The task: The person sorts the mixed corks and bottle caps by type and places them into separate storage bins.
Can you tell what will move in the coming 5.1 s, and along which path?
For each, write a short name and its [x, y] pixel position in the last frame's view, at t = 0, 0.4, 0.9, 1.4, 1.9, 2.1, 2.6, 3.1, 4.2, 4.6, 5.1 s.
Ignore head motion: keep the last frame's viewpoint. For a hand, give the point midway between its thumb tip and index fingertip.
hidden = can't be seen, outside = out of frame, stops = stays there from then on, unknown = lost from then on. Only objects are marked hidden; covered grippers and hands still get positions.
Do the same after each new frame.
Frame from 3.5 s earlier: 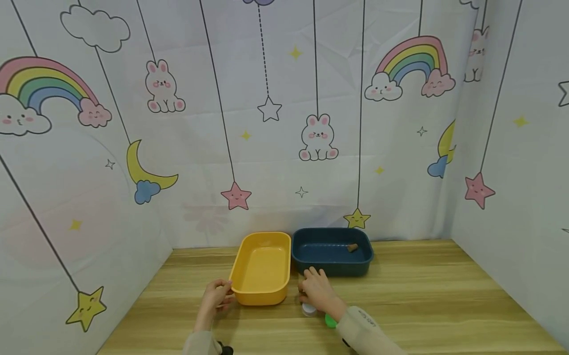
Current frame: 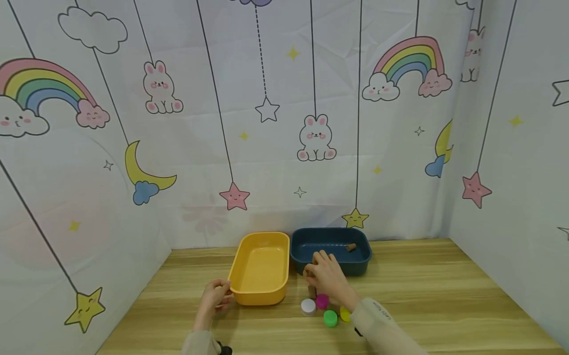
brown cork: [306, 274] [309, 269] [314, 264] [320, 259] [325, 254] [326, 251] [327, 246] [329, 242] [334, 239] [306, 247] [306, 247]
right hand: [301, 274] [303, 269] [308, 263] [314, 259] [318, 254] [319, 250] [320, 245] [322, 242] [328, 239] stops

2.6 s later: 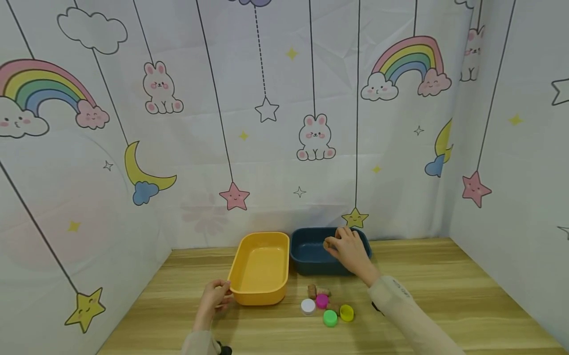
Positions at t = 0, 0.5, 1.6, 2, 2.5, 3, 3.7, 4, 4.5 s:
brown cork: [326, 246] [329, 241] [333, 239] [304, 247] stops
right hand: [320, 245] [322, 242] [328, 239] [328, 239] [329, 241] [329, 242] [323, 249] [322, 252] [318, 258]

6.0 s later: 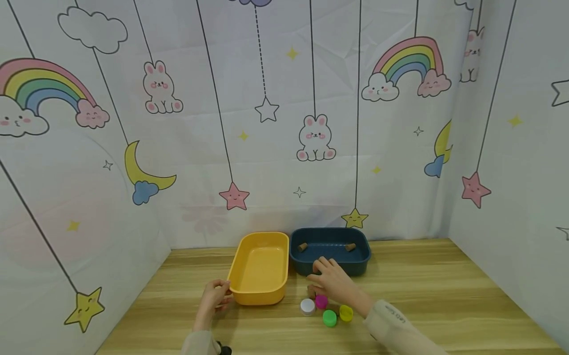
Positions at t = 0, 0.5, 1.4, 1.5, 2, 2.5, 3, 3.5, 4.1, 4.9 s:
white bottle cap: [308, 306] [308, 306] [306, 307] [306, 307] [307, 306] [307, 306] [308, 306] [308, 307] [307, 305] [303, 292]
right hand: [304, 283] [299, 293] [298, 304] [298, 305] [299, 306] [301, 306] [301, 306] [301, 306] [301, 303] [296, 290]

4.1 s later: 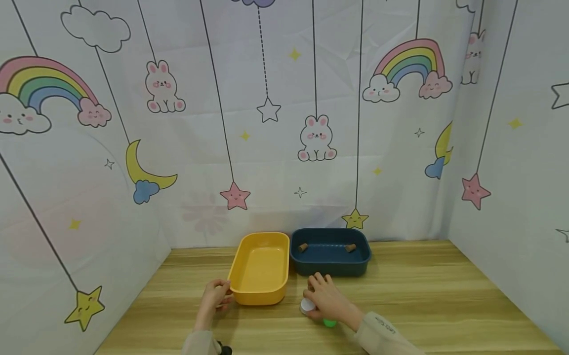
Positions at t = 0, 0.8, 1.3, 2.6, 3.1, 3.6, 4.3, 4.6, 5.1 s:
white bottle cap: [308, 305] [303, 292] [296, 284] [274, 260] [266, 256] [275, 272] stops
right hand: [301, 303] [297, 290] [289, 283] [269, 260] [260, 255] [260, 253] [267, 257] [270, 262] [275, 269]

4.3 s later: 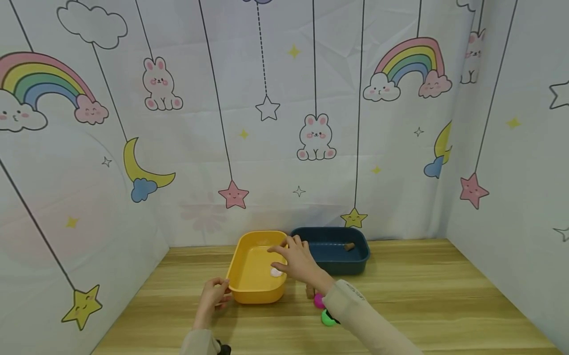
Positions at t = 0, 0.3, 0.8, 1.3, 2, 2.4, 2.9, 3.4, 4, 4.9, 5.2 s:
right hand: [266, 256] [269, 261] [274, 268] [281, 272] [294, 281] [300, 280] [307, 282] [311, 285] [312, 285] stops

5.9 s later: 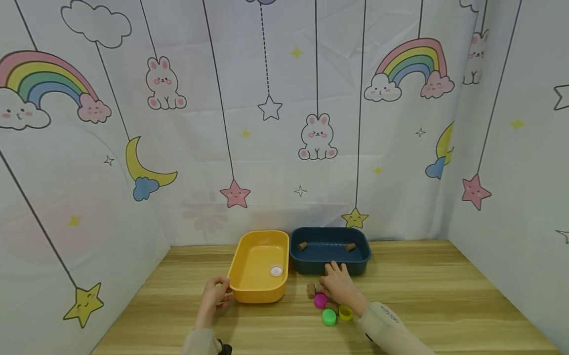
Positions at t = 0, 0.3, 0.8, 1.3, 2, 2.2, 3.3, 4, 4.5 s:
light tan cork: [320, 288] [320, 287] [320, 280] [317, 268] [320, 252] [322, 248] [332, 224] [337, 223] [338, 259]
right hand: [319, 286] [319, 285] [319, 278] [314, 267] [317, 252] [318, 248] [327, 225] [332, 224] [332, 221]

